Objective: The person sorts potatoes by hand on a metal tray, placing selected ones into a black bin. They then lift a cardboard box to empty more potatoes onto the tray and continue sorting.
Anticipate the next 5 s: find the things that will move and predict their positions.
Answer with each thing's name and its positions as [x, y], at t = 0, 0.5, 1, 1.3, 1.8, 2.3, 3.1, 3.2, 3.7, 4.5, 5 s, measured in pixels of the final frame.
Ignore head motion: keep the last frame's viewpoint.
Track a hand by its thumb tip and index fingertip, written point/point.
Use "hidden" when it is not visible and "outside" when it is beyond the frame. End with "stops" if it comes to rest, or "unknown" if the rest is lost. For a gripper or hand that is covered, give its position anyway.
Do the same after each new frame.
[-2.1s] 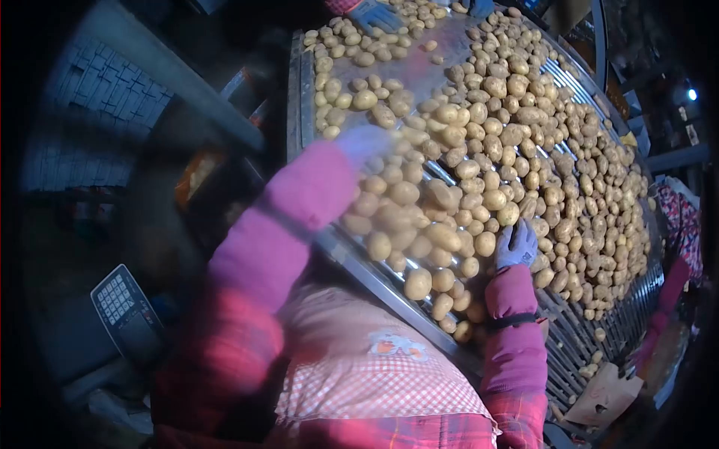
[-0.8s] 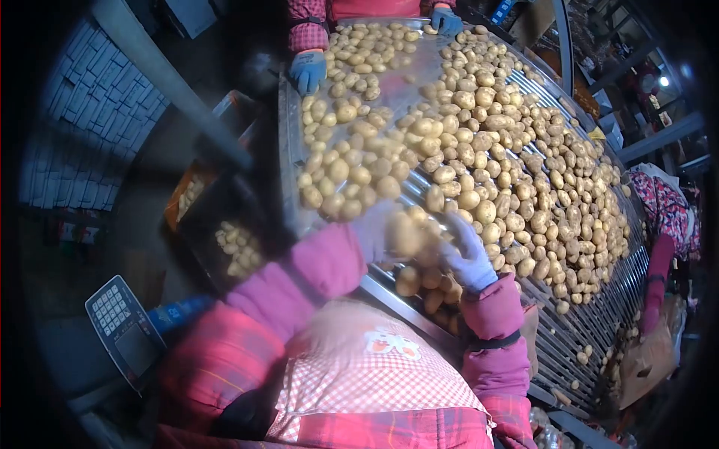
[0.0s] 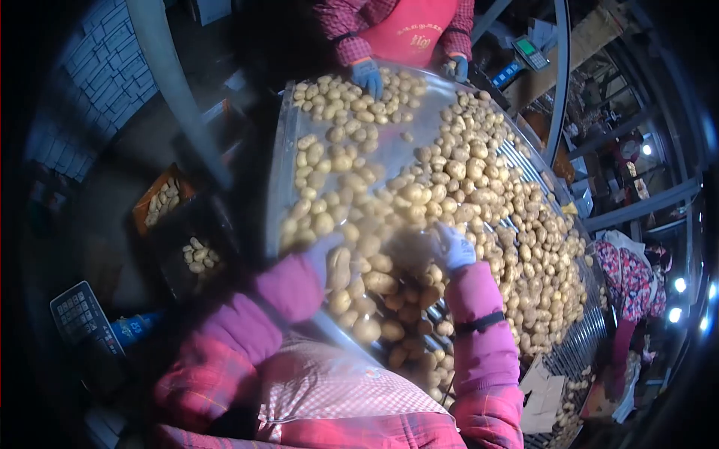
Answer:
handful of oblong potatoes: [339, 267] [335, 263] [318, 251] [323, 248] [322, 252] [316, 232] [230, 287] [246, 263] [219, 119] hidden hidden
left hand: [335, 237]/[347, 243] [348, 242]/[367, 243] [343, 246]/[343, 241] [346, 248]/[349, 234] [338, 244]/[346, 237] [315, 198]/[339, 201] [218, 260]/[229, 260] [245, 238]/[251, 234] [235, 139]/[248, 139] [373, 270]/[363, 233] [362, 275]/[364, 250]
right hand: [430, 239]/[436, 223] [420, 177]/[425, 166] [473, 182]/[484, 179] [426, 176]/[434, 169] [432, 171]/[434, 163] [401, 223]/[408, 197] [368, 241]/[386, 220] [370, 242]/[388, 220] [366, 242]/[384, 221] [464, 223]/[478, 213] [401, 285]/[406, 252]

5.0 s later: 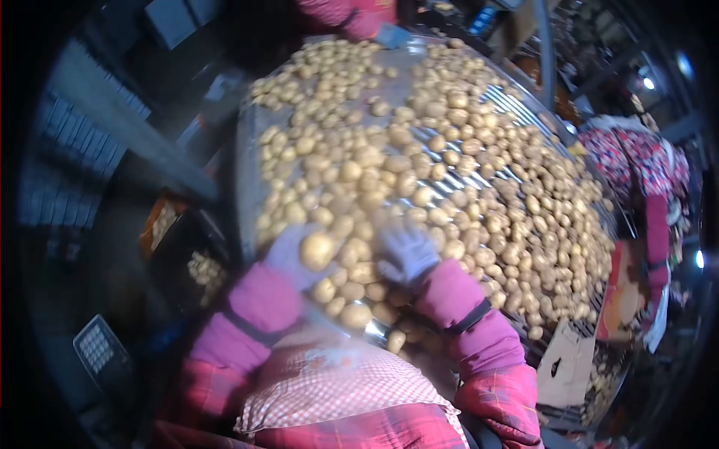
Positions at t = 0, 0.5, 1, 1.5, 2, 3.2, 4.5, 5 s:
large round yellow potato: [318, 250] [343, 280] [351, 289] [323, 285] [231, 307] [295, 296] [324, 308] [305, 310]
small yellow potato: hidden hidden hidden [439, 249] [192, 148] hidden hidden hidden
large oval potato: hidden hidden hidden hidden hidden hidden [339, 282] [315, 281]
left hand: [332, 261]/[327, 235] [343, 265]/[363, 272] [364, 303]/[365, 283] [325, 276]/[341, 266] [207, 290]/[228, 280] [303, 303]/[314, 276] [317, 265]/[347, 272] [313, 277]/[326, 278]
right hand: [382, 265]/[382, 227] [406, 310]/[417, 278] [459, 237]/[471, 234] [452, 233]/[432, 231] [228, 152]/[233, 141] [372, 298]/[378, 269] [437, 255]/[446, 225] [433, 234]/[434, 216]

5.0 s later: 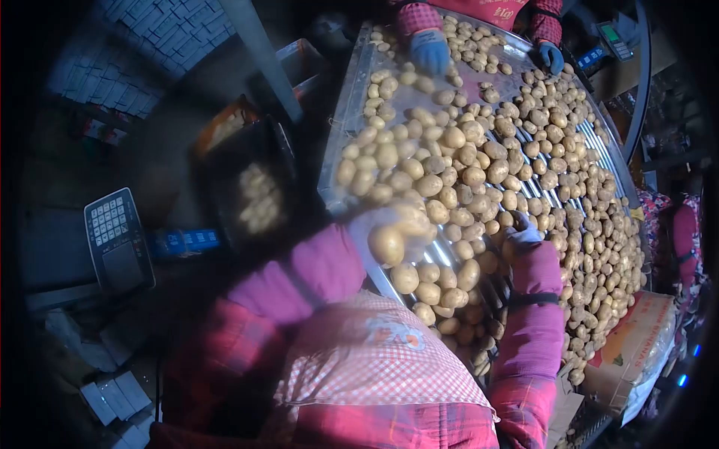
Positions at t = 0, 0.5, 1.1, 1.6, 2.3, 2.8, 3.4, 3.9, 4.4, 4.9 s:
large round yellow potato: [386, 245] [344, 221] [240, 202] [223, 201] [202, 131] [248, 173] hidden hidden hidden hidden
large oval potato: [409, 219] [362, 196] [240, 179] [224, 180] hidden hidden hidden hidden hidden hidden
left hand: [411, 214]/[420, 220] [342, 178]/[382, 182] [219, 178]/[244, 167] [201, 181]/[225, 168] [177, 134]/[197, 127] [228, 168]/[237, 163] [359, 142]/[380, 148] [432, 246]/[444, 238] [446, 263]/[451, 242] [438, 238]/[447, 248]
right hand: [503, 229]/[507, 214] [447, 212]/[455, 192] [309, 223]/[302, 198] [313, 211]/[302, 201] [325, 215]/[315, 207] [325, 219]/[315, 204] [373, 244]/[377, 215] [490, 306]/[502, 294] [477, 275]/[479, 267] [466, 262]/[466, 238]

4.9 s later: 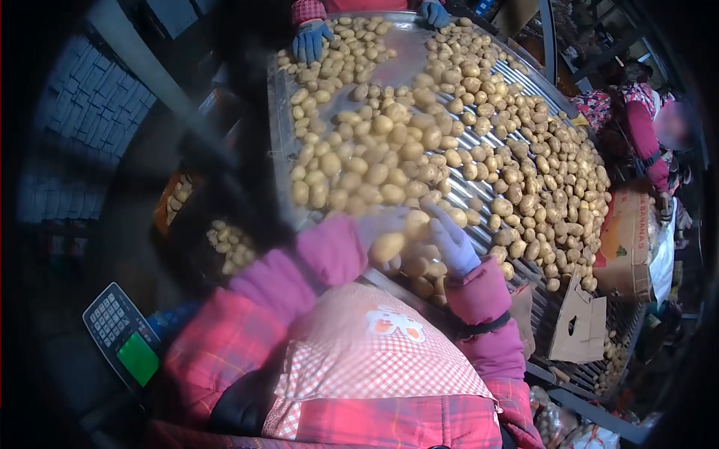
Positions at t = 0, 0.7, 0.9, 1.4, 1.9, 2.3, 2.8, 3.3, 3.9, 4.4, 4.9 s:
handful of large yellow potatoes: [388, 246] [356, 226] [334, 225] [334, 218] [328, 210] [289, 214] [237, 259] [218, 234] [245, 183] [211, 102] hidden
left hand: [399, 213]/[412, 219] [348, 192]/[383, 205] [325, 194]/[363, 206] [320, 191]/[359, 195] [311, 184]/[349, 184] [255, 190]/[287, 177] [226, 257]/[232, 252] [209, 236]/[209, 228] [225, 174]/[249, 179] [242, 99]/[260, 103] [394, 168]/[399, 145]
right hand: [432, 223]/[425, 204] [381, 258]/[389, 250] [381, 260]/[390, 254] [376, 263]/[381, 246] [383, 236]/[388, 215] [408, 233]/[407, 229] [397, 226]/[394, 221] [406, 228]/[405, 226] [413, 233]/[410, 232] [432, 216]/[434, 209] [397, 170]/[397, 140]

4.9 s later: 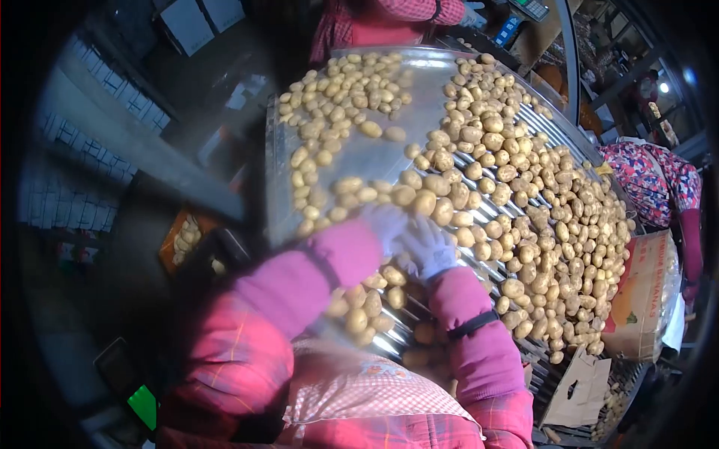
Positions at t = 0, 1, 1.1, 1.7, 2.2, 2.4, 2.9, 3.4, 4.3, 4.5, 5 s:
handful of brownish potatoes: hidden hidden hidden [471, 192] [391, 216] [350, 249] [336, 272] [331, 268] [274, 262] [231, 268] hidden
left hand: [398, 254]/[406, 225] [445, 231]/[445, 209] [459, 225]/[463, 203] [473, 201]/[472, 184] [374, 197]/[407, 195] [347, 238]/[367, 222] [334, 261]/[344, 244] [319, 248]/[344, 235] [256, 251]/[284, 224] [223, 271]/[238, 249] [204, 265]/[218, 256]
right hand: [401, 259]/[402, 226] [515, 247]/[530, 235] [516, 246]/[530, 235] [517, 246]/[530, 236] [516, 247]/[529, 239] [511, 218]/[523, 202] [449, 188]/[452, 170] [389, 199]/[384, 173] [399, 271]/[409, 247] [395, 268]/[407, 244] [399, 267]/[409, 241]

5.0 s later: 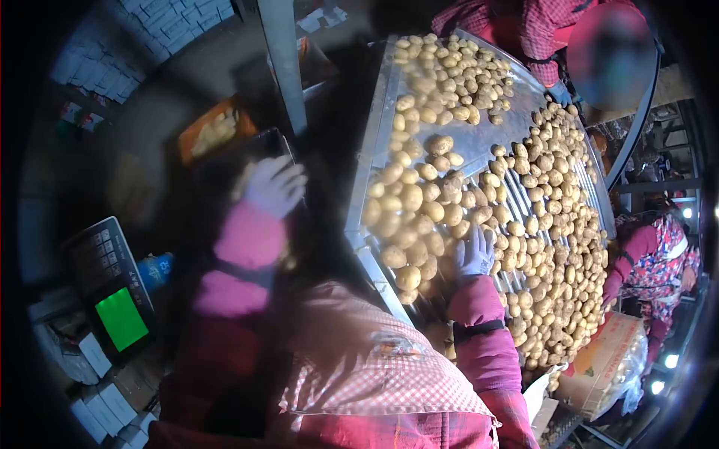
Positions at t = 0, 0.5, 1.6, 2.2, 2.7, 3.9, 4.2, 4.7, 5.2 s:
handful of round potatoes: hidden hidden [436, 222] [288, 226] hidden hidden hidden hidden hidden
round golden potato: hidden hidden hidden hidden hidden [446, 257] [415, 254] [378, 258] [279, 243]
left hand: [268, 163]/[288, 160] [419, 204]/[425, 182] [432, 209]/[443, 200] [298, 200]/[301, 177] [418, 240]/[431, 212] [398, 214]/[413, 197] [400, 236]/[416, 211] [390, 209]/[404, 225] [272, 216]/[282, 206]
right hand: [459, 243]/[475, 225] [499, 298]/[507, 285] [464, 244]/[468, 217] [491, 299]/[499, 285] [434, 273]/[436, 246] [485, 296]/[496, 276] [434, 272]/[439, 244] [436, 239]/[436, 224] [401, 256]/[398, 224]

